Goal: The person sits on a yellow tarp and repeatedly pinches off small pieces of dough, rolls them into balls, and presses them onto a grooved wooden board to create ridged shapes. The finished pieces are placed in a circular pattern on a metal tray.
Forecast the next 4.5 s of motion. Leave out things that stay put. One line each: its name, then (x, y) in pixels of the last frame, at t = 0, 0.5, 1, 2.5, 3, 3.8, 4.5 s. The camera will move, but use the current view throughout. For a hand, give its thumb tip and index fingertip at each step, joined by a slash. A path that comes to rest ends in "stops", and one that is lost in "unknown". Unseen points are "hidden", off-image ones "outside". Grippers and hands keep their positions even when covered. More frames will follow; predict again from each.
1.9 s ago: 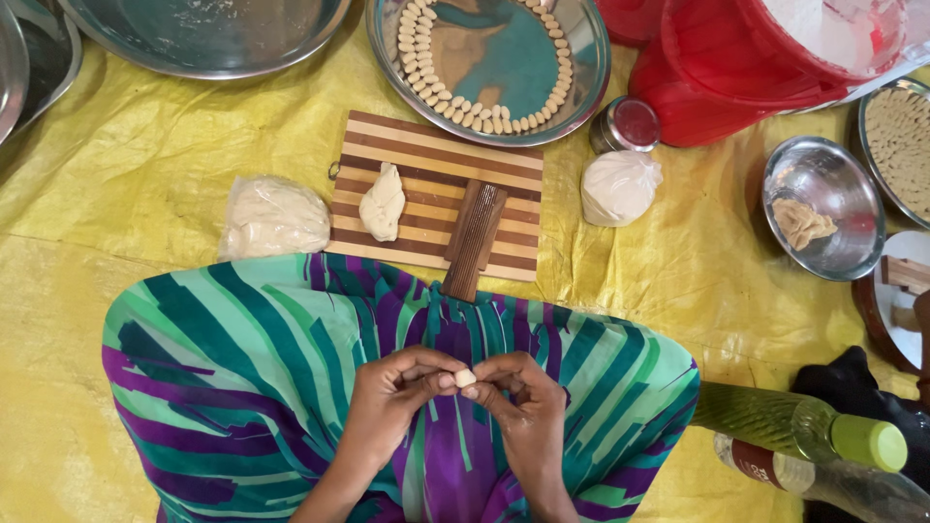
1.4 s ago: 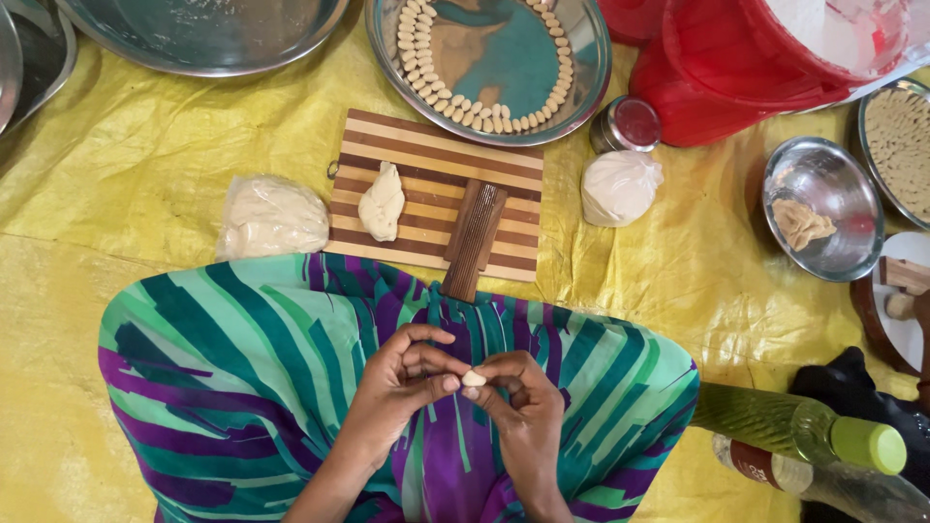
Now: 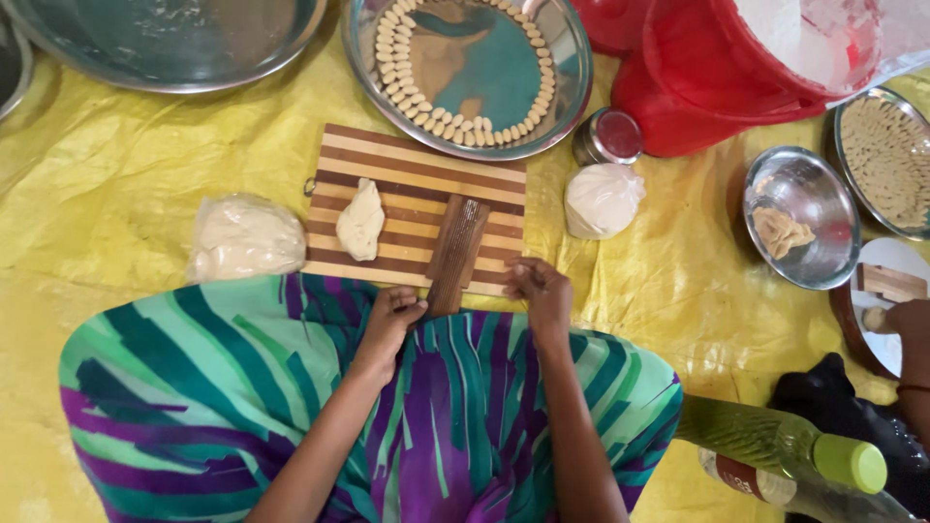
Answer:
grooved wooden paddle board: (458, 253) (454, 257) (452, 259) (455, 261) (452, 279) (441, 284) (443, 287)
small dough piece: (525, 272) (505, 270) (501, 270) (500, 275) (460, 261) (450, 259) (454, 239)
left hand: (424, 302)/(413, 294) (436, 307)/(431, 306) (438, 309)/(431, 308) (441, 313)/(435, 310) (447, 322)/(446, 328) (439, 325)/(437, 334) (442, 326)/(438, 335)
right hand: (514, 266)/(510, 264) (498, 275)/(500, 271) (503, 272)/(503, 269) (492, 278)/(502, 269) (458, 267)/(465, 255) (455, 267)/(473, 242) (467, 235)/(468, 233)

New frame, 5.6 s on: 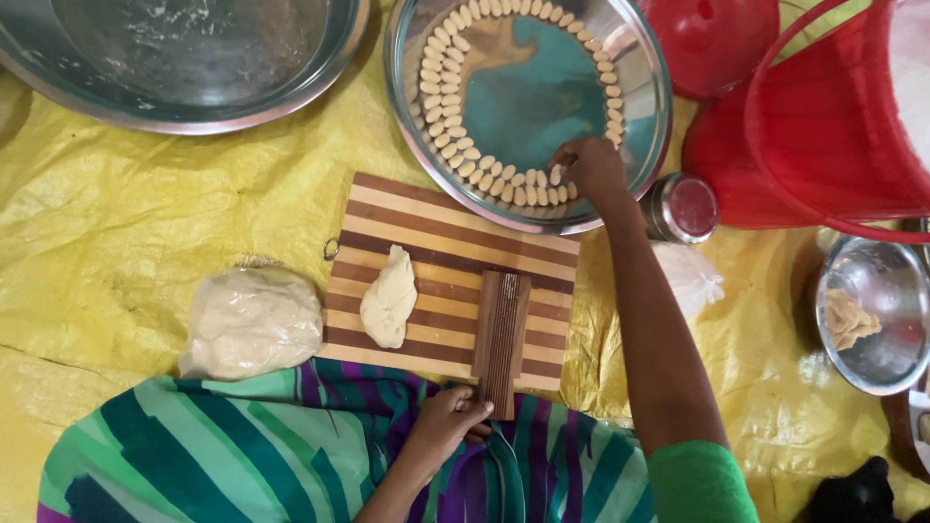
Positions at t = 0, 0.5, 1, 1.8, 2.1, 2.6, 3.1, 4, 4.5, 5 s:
grooved wooden paddle board: (501, 343) (501, 345) (506, 327) (516, 361) stops
lump of dough: (388, 299) (388, 299) (387, 315) outside outside outside outside (371, 291) (377, 317) (377, 317)
small dough piece: hidden hidden hidden hidden hidden hidden outside (567, 370) (537, 374) (484, 412)
left hand: (487, 402)/(486, 403) (488, 406)/(483, 397) (486, 406)/(471, 388) outside outside outside outside (394, 262)/(370, 236) (430, 347)/(413, 308) (481, 407)/(480, 392)
right hand: (564, 174)/(556, 162) (564, 177)/(561, 167) (384, 268)/(416, 236) outside outside outside outside (564, 382)/(562, 364) (537, 389)/(537, 368) (500, 425)/(487, 410)

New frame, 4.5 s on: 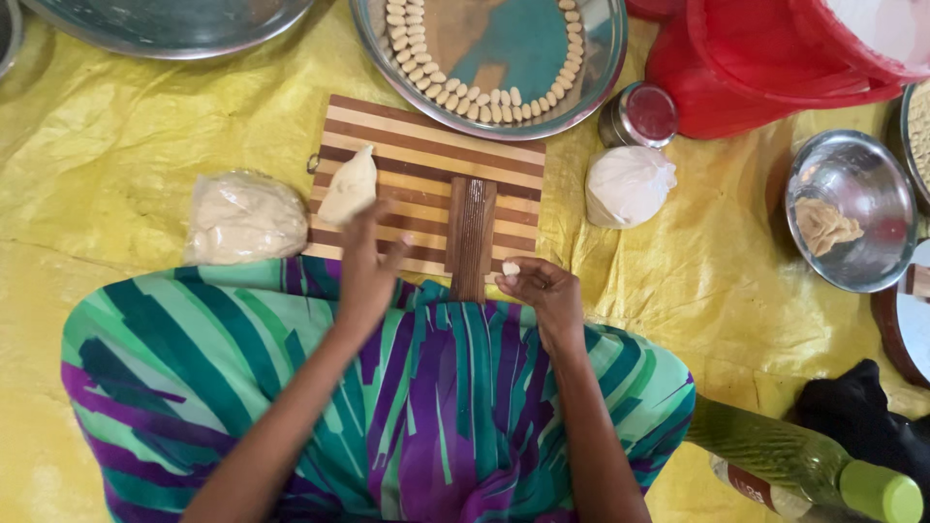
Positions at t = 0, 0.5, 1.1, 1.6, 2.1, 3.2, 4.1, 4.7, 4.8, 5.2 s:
small dough piece: (510, 269) (458, 294) (470, 303) (459, 292) (458, 294) (459, 294) (475, 291) (484, 289) (483, 287) (470, 294)
left hand: (408, 239)/(391, 204) (455, 289)/(455, 279) (466, 312)/(475, 282) (453, 292)/(452, 286) (455, 296)/(456, 288) (453, 294)/(454, 285) (450, 289)/(442, 260) (447, 284)/(441, 262) (448, 286)/(444, 264) (460, 301)/(461, 286)
right hand: (509, 281)/(510, 265) (471, 301)/(460, 291) (480, 300)/(473, 295) (475, 297)/(473, 289) (461, 301)/(467, 298) (467, 300)/(467, 291) (472, 292)/(473, 283) (478, 291)/(475, 277) (479, 293)/(477, 283) (464, 298)/(472, 295)

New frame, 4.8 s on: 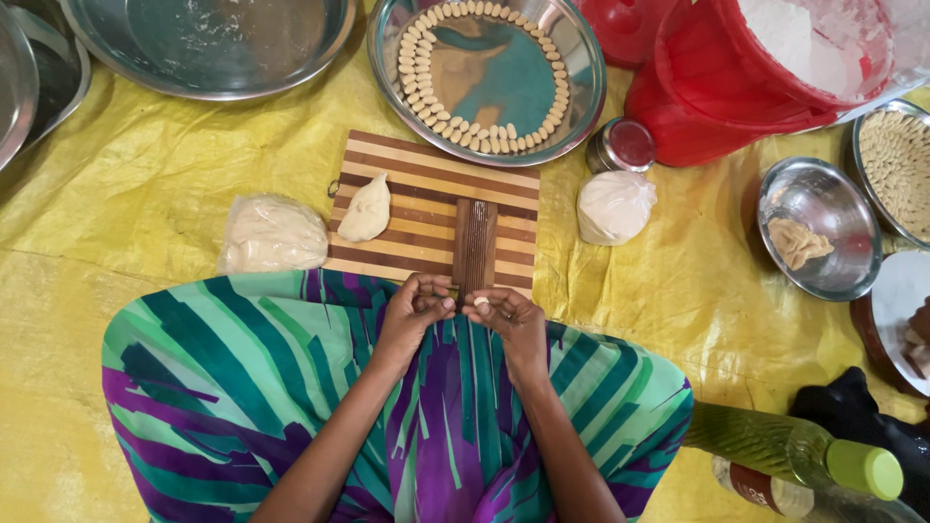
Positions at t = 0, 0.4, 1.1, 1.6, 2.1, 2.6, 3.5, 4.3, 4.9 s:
small dough piece: (481, 301) (470, 309) (467, 307) (466, 308) (458, 305) (457, 304) (445, 303) (480, 297) (537, 291)
left hand: (450, 301)/(446, 283) (461, 315)/(462, 302) (461, 313)/(452, 292) (456, 313)/(455, 304) (450, 312)/(456, 300) (450, 306)/(455, 295) (444, 303)/(446, 295) (437, 289)/(448, 285) (433, 289)/(441, 286)
right hand: (478, 305)/(476, 297) (465, 312)/(471, 310) (466, 315)/(467, 300) (469, 311)/(472, 301) (461, 307)/(467, 295) (462, 307)/(466, 299) (455, 308)/(456, 298) (475, 302)/(482, 292) (534, 286)/(536, 283)

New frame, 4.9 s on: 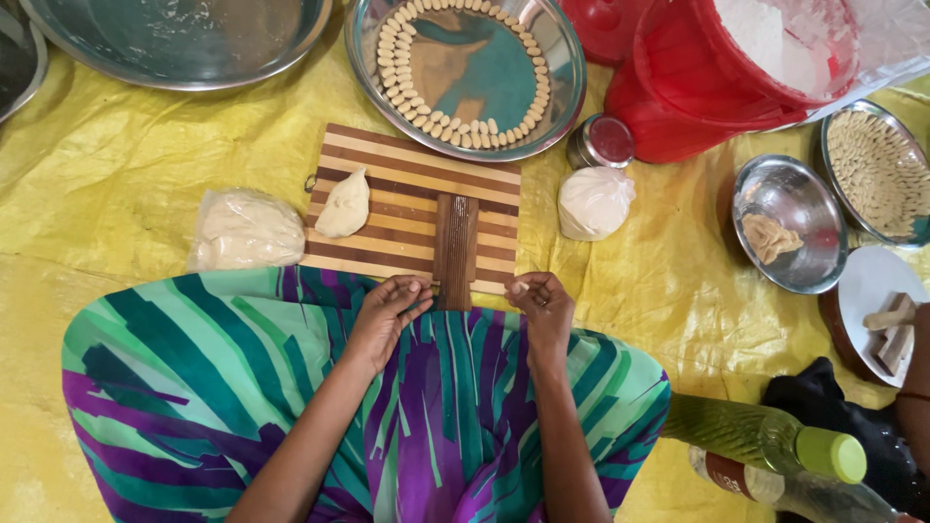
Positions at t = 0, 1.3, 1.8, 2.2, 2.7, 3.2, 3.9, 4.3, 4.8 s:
left hand: (414, 285)/(422, 282) (411, 285)/(421, 283) (411, 286)/(420, 286) (453, 298)/(453, 303) (439, 302)/(437, 315) stops

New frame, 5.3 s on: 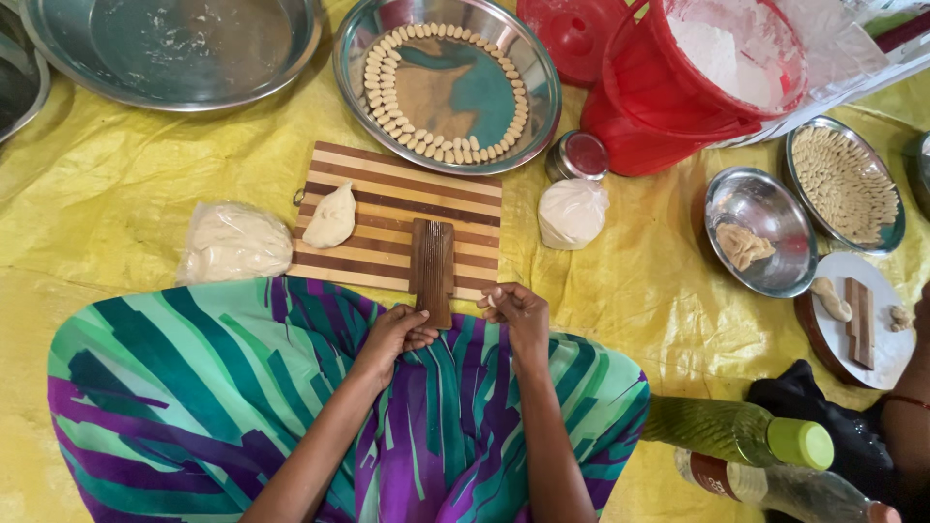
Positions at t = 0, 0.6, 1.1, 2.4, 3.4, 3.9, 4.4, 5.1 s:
small dough piece: (491, 299) (492, 292) (489, 293) (444, 268) (436, 260) (440, 248) (442, 247) (438, 241)
left hand: (423, 310)/(422, 322) (422, 308)/(421, 321) (422, 309)/(421, 322) (432, 318)/(427, 334) (424, 317)/(416, 335) (425, 322)/(425, 335) stops
right hand: (493, 287)/(486, 291) (486, 296)/(487, 284) (488, 293)/(486, 286) (443, 274)/(445, 264) (448, 240)/(447, 230) (448, 234)/(442, 237) (451, 235)/(450, 235) (444, 240)/(442, 236)

